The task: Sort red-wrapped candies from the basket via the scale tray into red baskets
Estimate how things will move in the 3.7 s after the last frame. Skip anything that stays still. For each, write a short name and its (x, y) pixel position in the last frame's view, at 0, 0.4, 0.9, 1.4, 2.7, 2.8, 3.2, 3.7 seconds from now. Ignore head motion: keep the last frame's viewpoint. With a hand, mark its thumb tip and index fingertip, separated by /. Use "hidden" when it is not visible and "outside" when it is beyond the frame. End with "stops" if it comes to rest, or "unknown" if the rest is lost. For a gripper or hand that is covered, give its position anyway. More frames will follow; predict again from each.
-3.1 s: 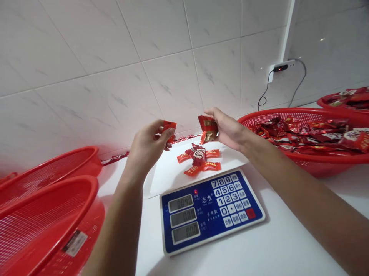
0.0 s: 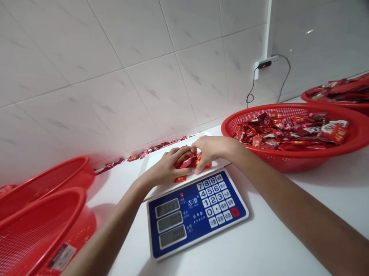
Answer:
red and gold candy packet: (184, 158) (184, 155) (152, 149) (156, 169) (162, 144) (161, 148) (155, 150) (179, 151)
maroon and white candy: (188, 163) (183, 159) (158, 154) hidden hidden hidden hidden hidden
small orange-red candy: (180, 178) (180, 178) (180, 178) (169, 174) (159, 162) (156, 166) (150, 171) (172, 168)
small orange-red candy: (198, 155) (196, 155) (195, 155) hidden (191, 149) (192, 149) (186, 145) (193, 150)
small orange-red candy: (204, 164) (196, 160) (201, 158) hidden (189, 164) (189, 164) (188, 159) (191, 158)
small orange-red candy: (168, 163) (168, 163) (168, 163) (166, 177) hidden hidden hidden hidden
left hand: (196, 170)/(196, 151) (188, 161)/(188, 151) (158, 154)/(155, 145) (167, 179)/(168, 168) (176, 151)/(169, 145) (175, 153)/(168, 147) (169, 156)/(165, 148) (188, 158)/(186, 149)
right hand: (200, 174)/(196, 160) (196, 168)/(192, 158) (198, 160)/(198, 159) (168, 186)/(165, 175) (197, 149)/(189, 140) (196, 146)/(188, 138) (183, 170)/(184, 168) (193, 164)/(185, 155)

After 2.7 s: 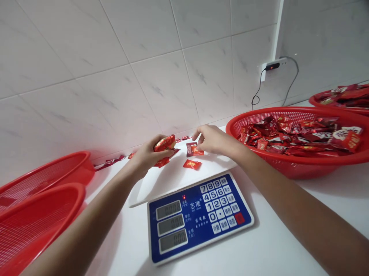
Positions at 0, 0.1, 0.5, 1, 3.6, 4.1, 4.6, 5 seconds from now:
red and gold candy packet: (165, 143) (163, 147) (157, 148) (181, 151) hidden hidden hidden hidden
small orange-red candy: (162, 162) (158, 166) (152, 171) (174, 168) hidden hidden hidden hidden
left hand: (180, 151)/(172, 145) (178, 153)/(171, 146) (172, 156)/(168, 147) (192, 159)/(190, 149) unknown
right hand: (200, 149)/(193, 141) (200, 147)/(191, 138) (186, 171)/(186, 169) (196, 165)/(188, 155) (251, 126)/(249, 121) (275, 157)/(256, 146) (255, 121)/(259, 120) (194, 119)/(197, 116)

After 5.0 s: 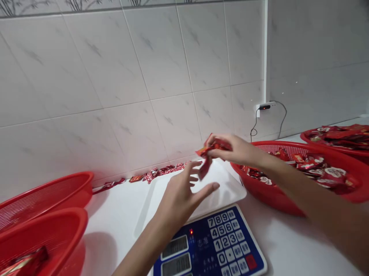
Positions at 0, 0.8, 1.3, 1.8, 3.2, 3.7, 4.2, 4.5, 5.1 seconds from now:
red packet with gold lettering: hidden hidden (192, 173) (179, 172) (181, 200) (185, 199) (183, 197) stops
large red printed packet: (206, 152) (208, 159) (193, 163) (193, 161) (198, 152) (199, 152) (197, 156) stops
small orange-red candy: hidden hidden (219, 171) (215, 169) (220, 161) (220, 161) (218, 164) stops
left hand: (212, 177)/(203, 165) (188, 183)/(183, 182) (194, 178)/(192, 169) (197, 176)/(195, 163) (180, 185)/(182, 183) (183, 194)/(189, 197) (183, 198)/(174, 198) stops
right hand: (208, 152)/(211, 150) (205, 158)/(210, 155) (195, 159)/(201, 167) (194, 158)/(207, 166) (202, 148)/(209, 154) (201, 150)/(211, 154) (199, 156)/(208, 158) (198, 156)/(206, 158) (198, 155)/(210, 159)

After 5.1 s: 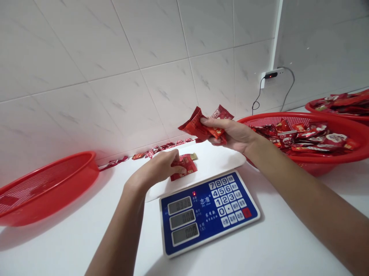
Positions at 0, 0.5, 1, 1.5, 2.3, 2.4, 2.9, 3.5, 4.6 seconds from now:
red packet with gold lettering: (183, 167) (190, 159) (192, 162) stops
large red printed packet: (195, 125) (196, 124) (193, 129) (190, 136) (187, 139) (186, 140) (186, 140) (188, 142) (178, 156)
maroon packet with white print: (222, 115) (224, 114) (218, 117) (213, 122) (210, 126) (210, 127) (208, 130) (207, 132) (209, 133)
small orange-red candy: (217, 133) (219, 131) (212, 137) (209, 141) (207, 145) (207, 147) (208, 151) (207, 152) (213, 149)
left hand: (182, 167)/(173, 167) (179, 149)/(177, 147) (184, 134)/(181, 133) (189, 140)/(190, 143) (189, 142)/(188, 147) (188, 143)/(187, 148) (187, 145)/(186, 150) (185, 144)/(179, 151) (177, 152)/(173, 164)
right hand: (196, 122)/(210, 127) (197, 118)/(211, 125) (191, 127)/(198, 131) (188, 136)/(195, 137) (187, 140)/(187, 138) (186, 141)/(186, 140) (187, 148)/(183, 144) (184, 149)/(186, 141) (193, 141)/(192, 142)

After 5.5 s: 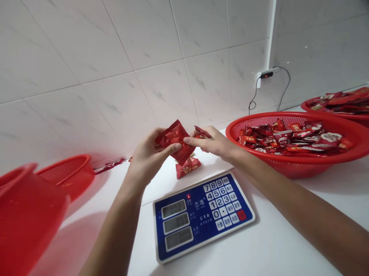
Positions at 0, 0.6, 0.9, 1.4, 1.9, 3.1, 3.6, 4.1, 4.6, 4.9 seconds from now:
large red printed packet: (176, 141) (170, 142) (169, 147) (175, 147) (170, 140) (181, 140) (183, 140) (190, 132) (198, 155) (198, 155)
maroon packet with white print: (201, 133) (209, 127) (207, 129) (202, 135) (203, 137) (206, 126) (206, 127) (213, 122) (218, 117) (217, 115)
small orange-red candy: (209, 148) (210, 145) (210, 147) (206, 152) (207, 153) (207, 146) (208, 146) (214, 140) (218, 135) (214, 135)
left hand: (184, 143)/(175, 135) (174, 142)/(161, 136) (175, 145)/(164, 140) (179, 147)/(169, 140) (166, 143)/(161, 131) (182, 151)/(186, 145) (182, 153)/(187, 146) (176, 157)/(177, 132) (169, 158)/(170, 142) (172, 157)/(174, 141)
right hand: (181, 141)/(190, 146) (190, 136)/(190, 135) (188, 140)/(191, 140) (185, 149)/(186, 147) (183, 145)/(189, 152) (184, 135)/(187, 138) (185, 134)/(189, 137) (193, 129)/(194, 131) (201, 122)/(201, 126) (195, 119)/(195, 123)

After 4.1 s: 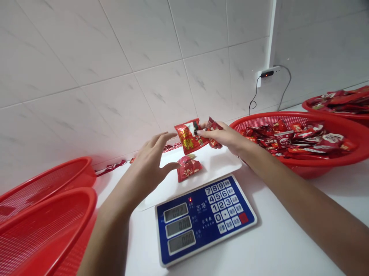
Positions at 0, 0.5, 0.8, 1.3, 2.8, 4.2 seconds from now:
large red printed packet: (191, 136) (198, 160) stops
maroon packet with white print: (214, 126) (219, 121) (218, 119) (204, 140) (175, 141) (180, 148)
small orange-red candy: (215, 143) (219, 138) (216, 139) hidden (202, 140) (202, 140)
left hand: (177, 161)/(178, 136) (171, 163)/(171, 146) (173, 162)/(175, 145) (184, 159)/(181, 137) (178, 142)/(175, 139) (170, 146)/(175, 154)
right hand: (194, 133)/(195, 134) (201, 126)/(202, 129) (196, 123)/(196, 127) (190, 147)/(194, 148) (183, 148)/(186, 151) (177, 151)/(176, 149)

